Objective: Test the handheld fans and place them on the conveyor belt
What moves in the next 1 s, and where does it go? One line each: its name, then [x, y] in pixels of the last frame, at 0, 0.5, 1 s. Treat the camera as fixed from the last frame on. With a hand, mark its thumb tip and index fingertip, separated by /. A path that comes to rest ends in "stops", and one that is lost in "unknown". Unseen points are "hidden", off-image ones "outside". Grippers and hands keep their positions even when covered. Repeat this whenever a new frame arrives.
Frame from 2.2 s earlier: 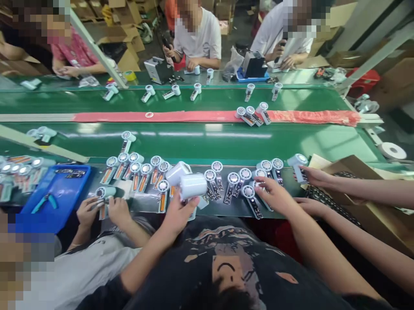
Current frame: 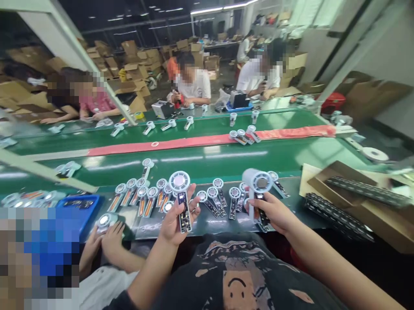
light blue handheld fan: [181, 194] [192, 195] [190, 197]
light blue handheld fan: [259, 190] [255, 182] [251, 177]
left hand: [187, 203]/[188, 189] [195, 208]/[196, 195] [197, 209]/[192, 194]
right hand: [248, 201]/[247, 195] [255, 184]/[251, 186] [245, 184]/[250, 184]

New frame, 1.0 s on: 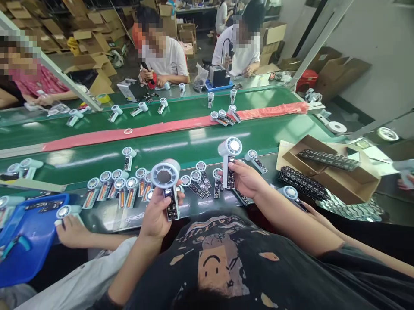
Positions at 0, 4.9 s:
light blue handheld fan: [167, 183] [155, 175]
left hand: [174, 194]/[170, 181] [159, 181]/[160, 183]

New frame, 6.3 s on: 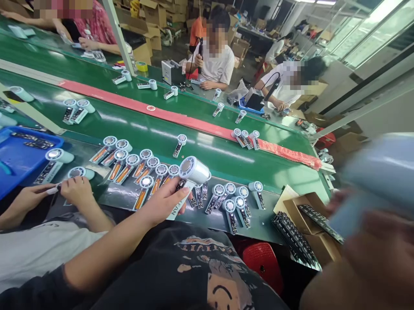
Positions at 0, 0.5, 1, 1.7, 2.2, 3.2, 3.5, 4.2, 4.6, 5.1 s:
light blue handheld fan: [189, 179] [190, 182] [195, 186] [190, 189] [188, 189] [184, 191] [175, 202] [170, 187] [158, 186] [167, 176]
light blue handheld fan: [378, 185] [349, 177] [309, 166] [236, 181] [237, 183] [236, 168] [228, 138] stops
light blue handheld fan: [180, 144] [180, 144] [180, 144] [180, 144] [180, 144] [180, 144] [180, 144] [210, 140] [214, 143] hidden
left hand: [191, 189]/[189, 190] [193, 193]/[192, 192] [198, 197]/[196, 194] [194, 200]/[193, 190] [193, 201]/[189, 190] [186, 199]/[185, 193] [176, 204]/[171, 204] [179, 189]/[167, 192] [165, 196]/[153, 192] [172, 190]/[165, 179]
right hand: [63, 183]/[67, 187] [273, 218]/[268, 231] [293, 179]/[292, 183] [227, 196]/[233, 180] [231, 194]/[234, 182] [231, 172]/[232, 172] [222, 141]/[223, 142] [193, 164]/[202, 162] [202, 155]/[202, 158] [230, 166]/[227, 164]

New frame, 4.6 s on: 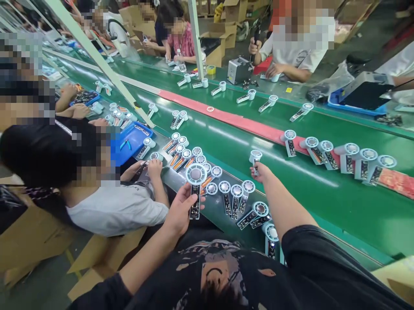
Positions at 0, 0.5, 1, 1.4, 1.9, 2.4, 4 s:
light blue handheld fan: [196, 183] [204, 179] [235, 183] [256, 195] [262, 207] [257, 216] [222, 184]
light blue handheld fan: [289, 141] [289, 141] [289, 141] [289, 141] [289, 141] [289, 141] [275, 144]
light blue handheld fan: [256, 160] hidden [288, 264] outside hidden hidden [209, 182]
left hand: [199, 195]/[192, 187] [205, 193]/[202, 180] [232, 202]/[232, 186] [251, 218]/[252, 197] [264, 230]/[258, 209] [262, 242]/[253, 217] [176, 155]/[173, 153]
right hand: [250, 161]/[249, 164] [276, 189]/[274, 184] [270, 230]/[271, 215] [289, 241]/[288, 227] [317, 247]/[304, 229] [307, 252]/[298, 232] [273, 147]/[274, 149]

